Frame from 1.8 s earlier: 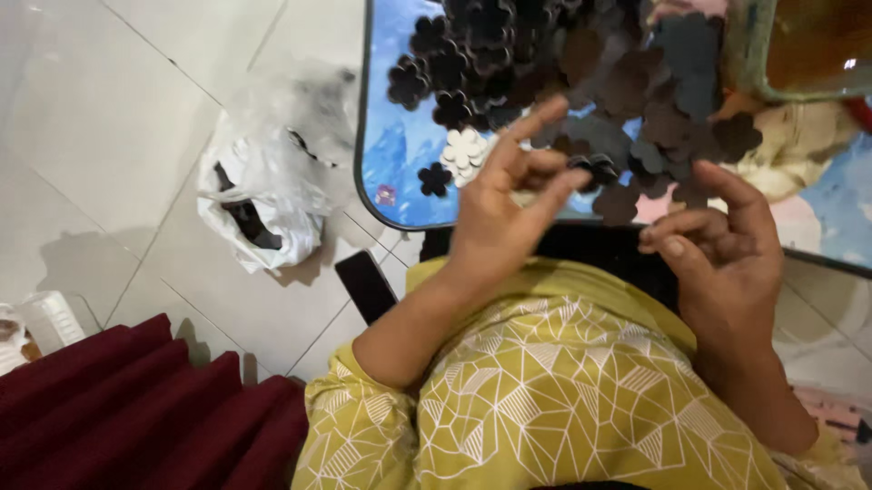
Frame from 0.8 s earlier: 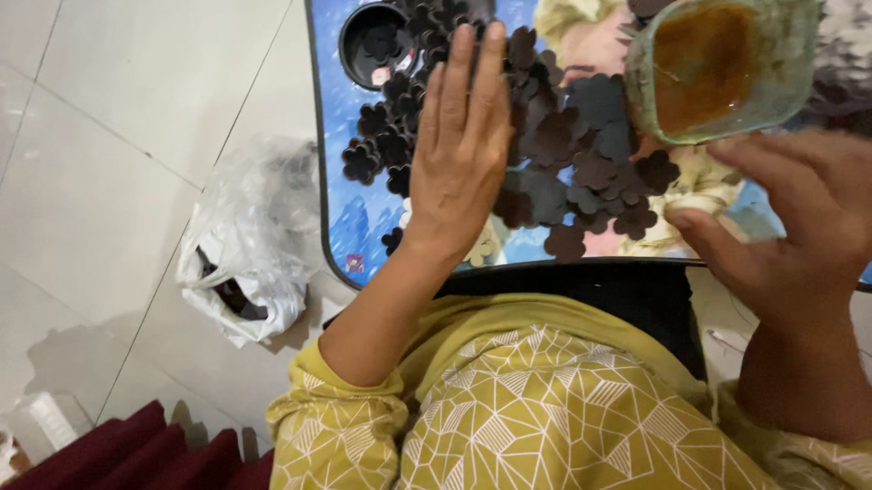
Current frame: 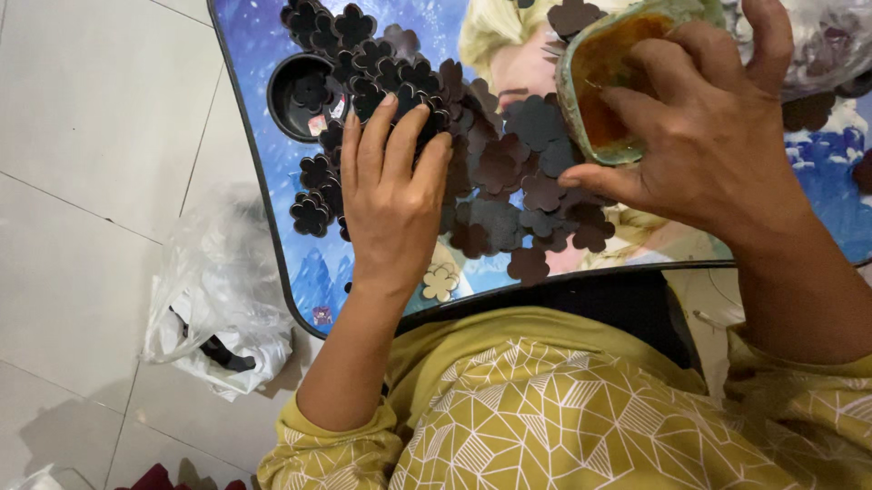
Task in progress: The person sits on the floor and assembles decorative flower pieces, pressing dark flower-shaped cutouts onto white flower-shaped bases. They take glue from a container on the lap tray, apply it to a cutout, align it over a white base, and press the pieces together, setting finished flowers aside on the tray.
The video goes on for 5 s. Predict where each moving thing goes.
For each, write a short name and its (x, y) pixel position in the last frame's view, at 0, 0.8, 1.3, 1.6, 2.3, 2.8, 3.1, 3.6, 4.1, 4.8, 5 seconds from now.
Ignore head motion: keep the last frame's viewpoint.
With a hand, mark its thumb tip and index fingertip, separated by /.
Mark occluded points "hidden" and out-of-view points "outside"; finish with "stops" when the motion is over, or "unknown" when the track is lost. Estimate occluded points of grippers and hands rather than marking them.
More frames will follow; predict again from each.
small flower cutout, white on one side and black on the other: hidden hidden hidden hidden hidden (387, 374) (419, 378) (465, 386) (482, 393) (505, 412) (518, 422)
left hand: (439, 146)/(438, 135) (422, 233)/(418, 225) (472, 321)/(475, 308) (448, 334)/(448, 306) (403, 382)/(393, 373) (382, 380)/(380, 374) (408, 386)/(413, 377) (455, 389)/(440, 349) (471, 396)/(453, 356) (492, 415)/(476, 371) (504, 422)/(494, 374)
right hand: (579, 183)/(630, 98) (575, 300)/(620, 239) (510, 340)/(521, 308) (508, 327)/(526, 296) (471, 342)/(482, 319) (475, 349)/(481, 337) (468, 378)/(462, 376) (484, 400)/(471, 395) (498, 403)/(481, 402) (536, 423)/(523, 429) (538, 414)/(537, 422)

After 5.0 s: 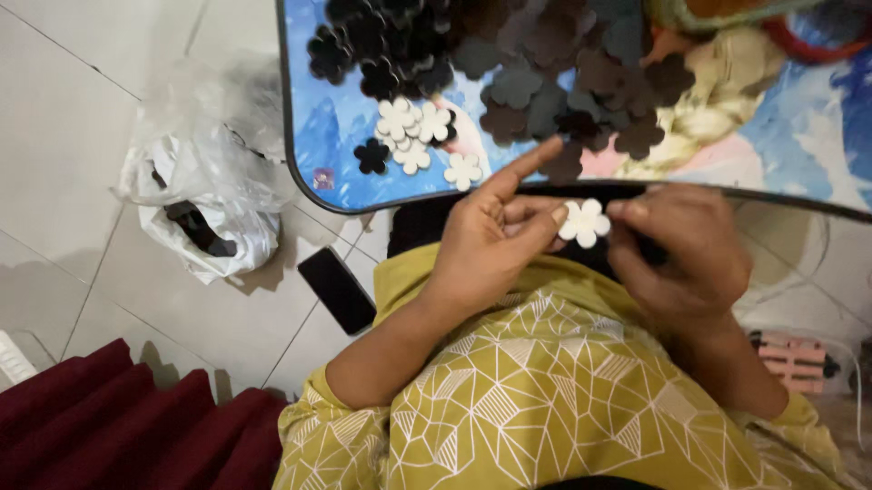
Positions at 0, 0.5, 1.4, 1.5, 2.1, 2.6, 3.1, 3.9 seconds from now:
small flower cutout, white on one side and black on the other: (585, 222) (643, 214) (643, 221) (632, 231) (610, 238) (611, 236) (605, 230) (607, 230)
dark brown flower cutout: hidden hidden (599, 211) (595, 223) (607, 237) stops
left hand: (560, 215)/(555, 142) (596, 196)/(597, 149) (585, 204)/(609, 177) (578, 223)/(597, 193) (586, 227)/(605, 212) (586, 215)/(604, 196) (595, 237)/(601, 186) (593, 236)/(599, 189)
right hand: (620, 218)/(633, 206) (667, 222)/(707, 208) (674, 217)/(689, 179) (661, 229)/(674, 189) (639, 236)/(643, 187) (635, 231)/(642, 183) stops

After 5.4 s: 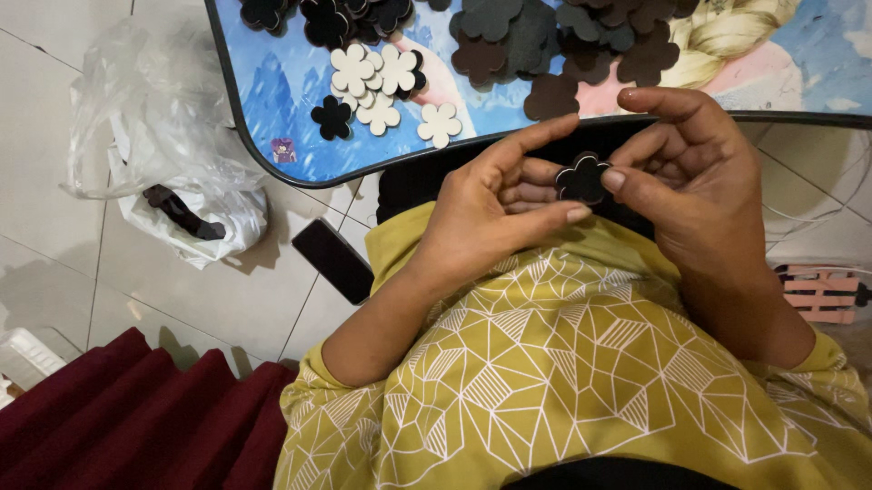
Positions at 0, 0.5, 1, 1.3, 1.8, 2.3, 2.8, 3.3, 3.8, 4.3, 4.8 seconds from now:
small flower cutout, white on one side and black on the other: (582, 180) (574, 179) (580, 183) (579, 186) (590, 195) (602, 215) (540, 163) hidden hidden hidden hidden
left hand: (575, 213)/(570, 122) (552, 186)/(544, 116) (559, 192)/(554, 124) (562, 192)/(554, 127) (575, 200)/(567, 139) (594, 232)/(601, 159) (531, 172)/(516, 90) (411, 25)/outside (532, 61)/(527, 6) outside outside
right hand: (615, 178)/(634, 110) (622, 165)/(634, 105) (593, 190)/(619, 109) (591, 215)/(632, 99) (598, 213)/(620, 123) (625, 213)/(655, 129) (647, 249)/(689, 145) (632, 232)/(654, 161) (703, 57)/outside outside outside

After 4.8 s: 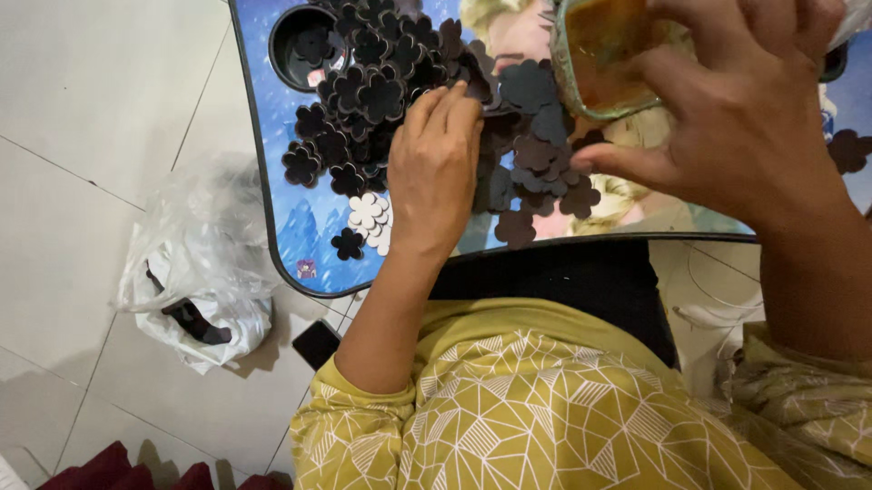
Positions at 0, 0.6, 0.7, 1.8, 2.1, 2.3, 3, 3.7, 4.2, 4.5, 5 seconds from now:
small flower cutout, white on one side and black on the other: hidden hidden hidden (476, 277) (501, 291) (510, 295) (514, 296) (537, 317) (593, 273) (616, 262) (627, 261)
left hand: (479, 120)/(471, 106) (476, 210)/(472, 189) (447, 212)/(437, 179) (434, 330)/(437, 317) (470, 346)/(438, 285) (477, 344)/(416, 274) (488, 336)/(427, 272) (514, 341)/(470, 268) (549, 266)/(548, 252) (578, 213)/(588, 189) (575, 216)/(584, 187)
right hand: (599, 163)/(667, 91) (619, 244)/(660, 176) (635, 275)/(659, 201) (567, 381)/(543, 347) (559, 363)/(531, 353) (544, 355)/(511, 344) (532, 347)/(507, 333) (548, 333)/(551, 315) (620, 310)/(648, 282) (648, 290)/(679, 264) (666, 287)/(696, 262)

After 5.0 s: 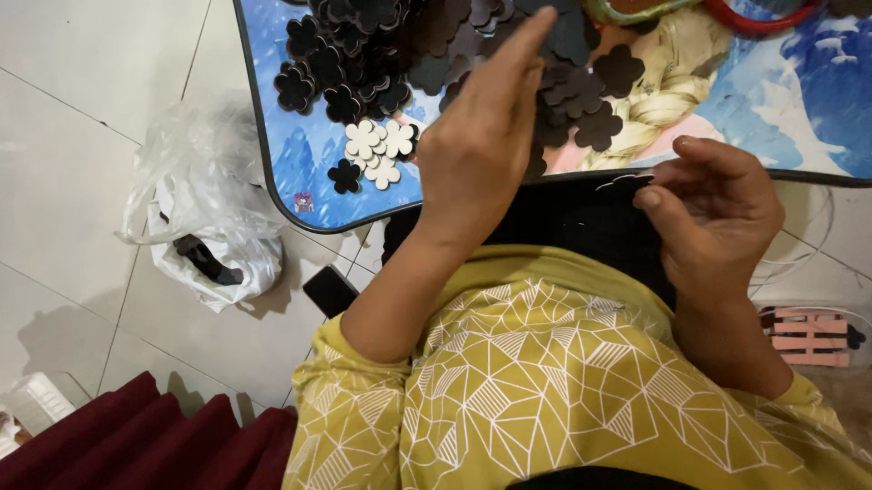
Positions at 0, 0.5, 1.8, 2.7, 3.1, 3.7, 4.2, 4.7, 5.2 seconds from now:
small flower cutout, white on one side and black on the other: (623, 184) (581, 213) (531, 223) (528, 216) (524, 217) (522, 217) (526, 222) (521, 219) (524, 225)
dark brown flower cutout: hidden (512, 211) (529, 222) (528, 214) (524, 215) (522, 216) (526, 222) (521, 219) (524, 225)
left hand: (533, 84)/(534, 30) (498, 226)/(469, 155) (504, 223)/(511, 179) (522, 240)/(503, 172) (516, 224)/(499, 166) (513, 222)/(499, 166) (514, 222)/(494, 168) (510, 221)/(493, 168) (510, 228)/(499, 176)
right hand: (648, 188)/(684, 155) (605, 211)/(625, 177) (553, 223)/(559, 178) (550, 219)/(558, 175) (552, 214)/(560, 171) (545, 224)/(552, 172) (545, 223)/(552, 174) (538, 232)/(545, 170) (534, 238)/(541, 178)

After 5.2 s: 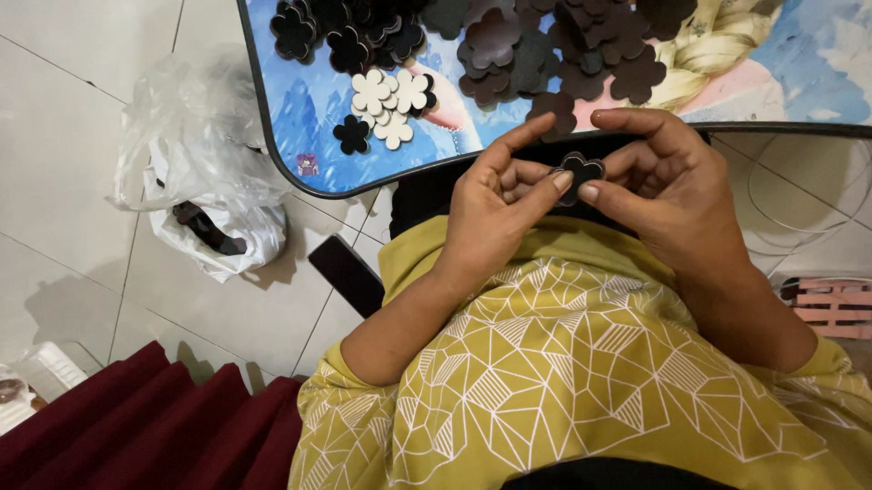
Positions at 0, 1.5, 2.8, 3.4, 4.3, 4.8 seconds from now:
small white flower cutout: hidden hidden (524, 239) (525, 165) (510, 80) (511, 105)
left hand: (561, 181)/(548, 121) (415, 175)/(379, 111) (497, 240)/(507, 218) (501, 163)/(509, 143) (486, 81)/(495, 58) (483, 105)/(487, 77)
right hand: (589, 192)/(601, 121) (574, 281)/(643, 165) (596, 257)/(574, 249) (693, 12)/outside outside outside

